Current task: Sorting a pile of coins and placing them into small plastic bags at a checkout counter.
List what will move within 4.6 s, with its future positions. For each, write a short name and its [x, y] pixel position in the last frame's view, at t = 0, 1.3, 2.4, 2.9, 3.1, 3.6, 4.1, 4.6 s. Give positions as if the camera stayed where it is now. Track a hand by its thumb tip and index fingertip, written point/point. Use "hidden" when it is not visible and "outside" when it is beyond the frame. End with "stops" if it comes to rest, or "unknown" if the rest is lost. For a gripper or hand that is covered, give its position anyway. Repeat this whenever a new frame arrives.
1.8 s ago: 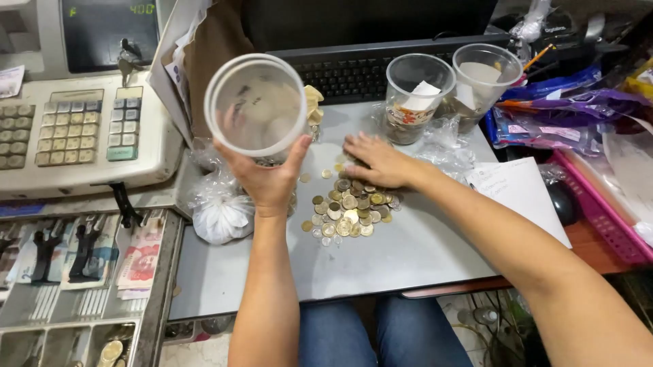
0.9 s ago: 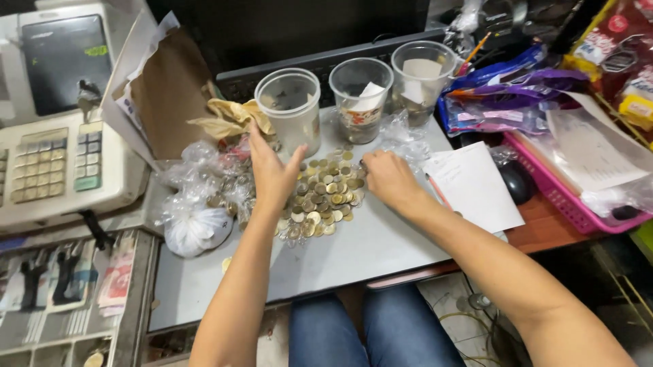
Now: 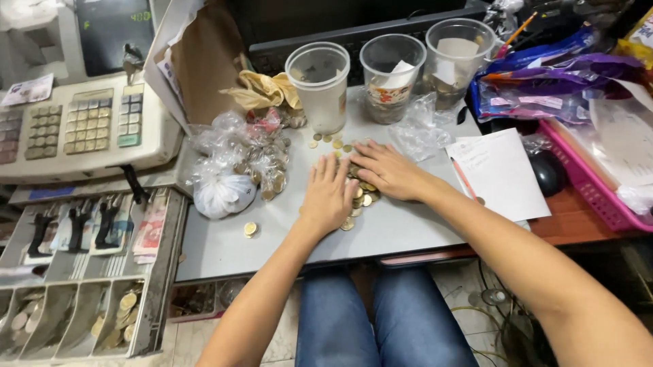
crumpled yellow plastic bag: [261, 92] [261, 92] [261, 92] [244, 90] [238, 86] [211, 43] [223, 77] [242, 73]
left hand: [357, 182]/[347, 160] [309, 219]/[315, 212] [302, 193]/[294, 184] [275, 178]/[267, 171] [272, 177]/[266, 172] [245, 169]/[247, 165] [233, 171]/[227, 159] [233, 169]/[229, 161]
right hand: [359, 173]/[348, 158] [369, 249]/[353, 245] [328, 191]/[320, 188] [256, 101]/[250, 75] [250, 78]/[248, 83] [193, 8]/[186, 8] [239, 104]/[236, 117] [243, 47]/[232, 50]

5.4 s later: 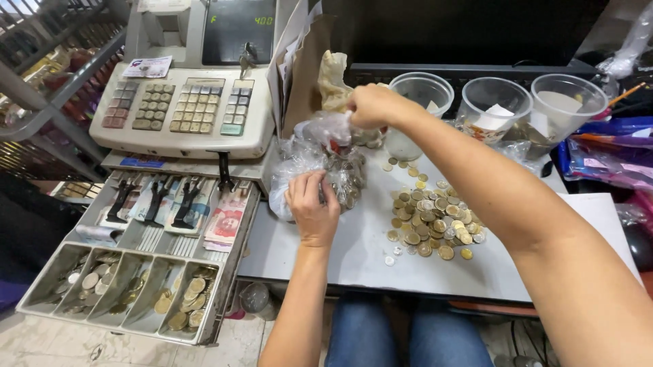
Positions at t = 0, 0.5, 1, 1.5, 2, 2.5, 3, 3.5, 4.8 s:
clear plastic coin bag: [333, 131] [369, 169] [428, 190] [416, 185] [422, 186] [423, 182] [423, 179] [417, 179] [410, 188]
left hand: [324, 181]/[326, 175] [329, 179]/[331, 171] [428, 186]/[429, 178] [414, 178]/[417, 180] [422, 178]/[422, 182] [421, 180]/[423, 178] [415, 182]/[418, 182] [411, 180]/[412, 182] [398, 182]/[402, 181]
right hand: [358, 119]/[357, 123] [365, 155]/[373, 165] [430, 175]/[433, 185] [430, 175]/[425, 169] [437, 179]/[433, 178] [440, 183]/[441, 184] [430, 183]/[433, 184] [423, 180]/[420, 179] [425, 180]/[424, 180]

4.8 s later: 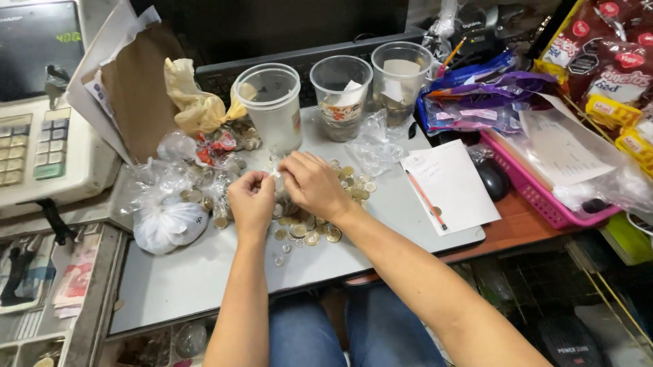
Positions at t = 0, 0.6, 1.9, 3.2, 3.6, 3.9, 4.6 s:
clear plastic coin bag: [278, 183] [278, 179] [275, 182] [282, 182] [281, 184] [294, 165] [300, 166]
left hand: [270, 180]/[273, 178] [271, 182]/[274, 181] [262, 171]/[266, 175] [275, 174]/[276, 182] [254, 172]/[258, 178] [293, 183]/[284, 176] [277, 180]/[264, 175]
right hand: [283, 173]/[283, 173] [284, 175]/[287, 176] [282, 176]/[281, 175] [289, 176]/[290, 178] [286, 169]/[293, 172] [305, 141]/[309, 140] [347, 118]/[346, 120]

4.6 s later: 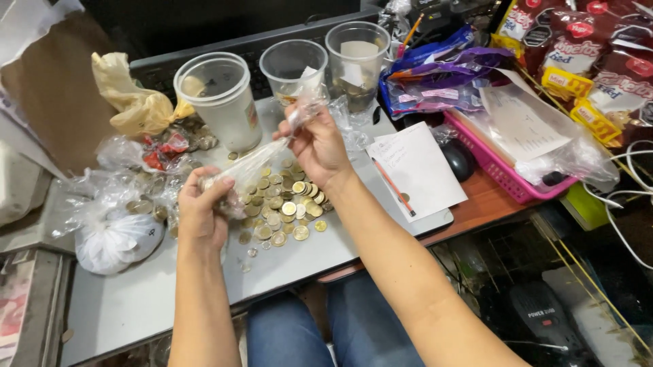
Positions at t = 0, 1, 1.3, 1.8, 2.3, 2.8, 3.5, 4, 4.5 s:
clear plastic coin bag: [255, 163] [261, 176] [265, 172] [268, 166] [244, 159] [251, 146] [378, 104] [413, 148] [420, 157]
left hand: [233, 180]/[218, 176] [255, 183]/[250, 178] [248, 183]/[241, 176] [224, 164]/[221, 166] [266, 179]/[240, 151] [273, 187]/[257, 166] [276, 184]/[257, 159] [265, 175]/[252, 162] [154, 174]/[163, 172]
right hand: [300, 108]/[300, 110] [253, 144]/[254, 146] [258, 135]/[255, 137] [260, 131]/[257, 126] [217, 141]/[220, 142] [205, 92]/[204, 96] [432, 55]/[428, 40] [427, 166]/[441, 141] [197, 186]/[183, 173]

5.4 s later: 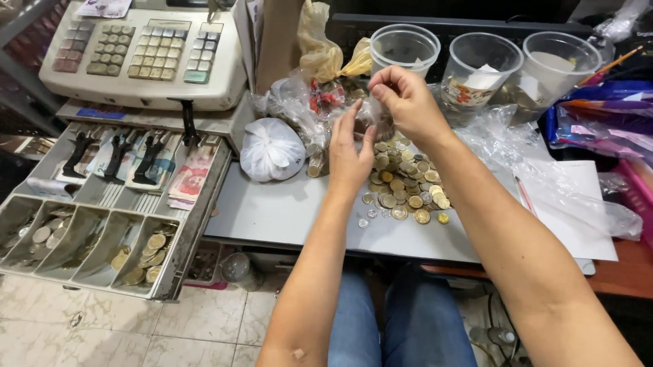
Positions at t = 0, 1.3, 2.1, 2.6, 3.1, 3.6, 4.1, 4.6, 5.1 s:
knotted clear plastic coin bag: [373, 119] [432, 156] [434, 145] [433, 129] [420, 132] stops
left hand: [372, 127]/[361, 101] [411, 134]/[401, 128] [418, 129]/[419, 129] [420, 140]/[417, 134] [420, 137]/[421, 143] [411, 141]/[413, 138] [410, 140]/[412, 141] [416, 138]/[419, 137] [409, 138]/[412, 136]
right hand: [372, 89]/[370, 90] [441, 127]/[443, 119] [438, 124]/[441, 116] [442, 120]/[454, 110] [426, 133]/[426, 136] [424, 138]/[426, 141] [422, 139]/[424, 141] stops

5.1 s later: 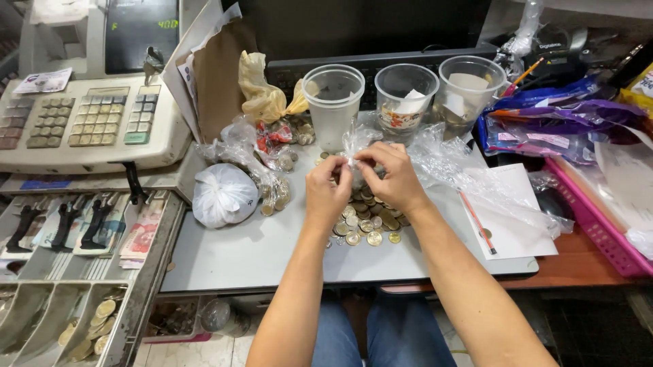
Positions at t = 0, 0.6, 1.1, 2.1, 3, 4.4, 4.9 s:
knotted clear plastic coin bag: [354, 158] [354, 164] [359, 164] [351, 160] [351, 162] [343, 165] [346, 166]
left hand: [346, 166]/[349, 164] [347, 170]/[351, 170] [354, 167]/[357, 164] [342, 167]/[346, 167] [344, 170]/[345, 168] [340, 172]/[340, 174] [340, 170]/[343, 169]

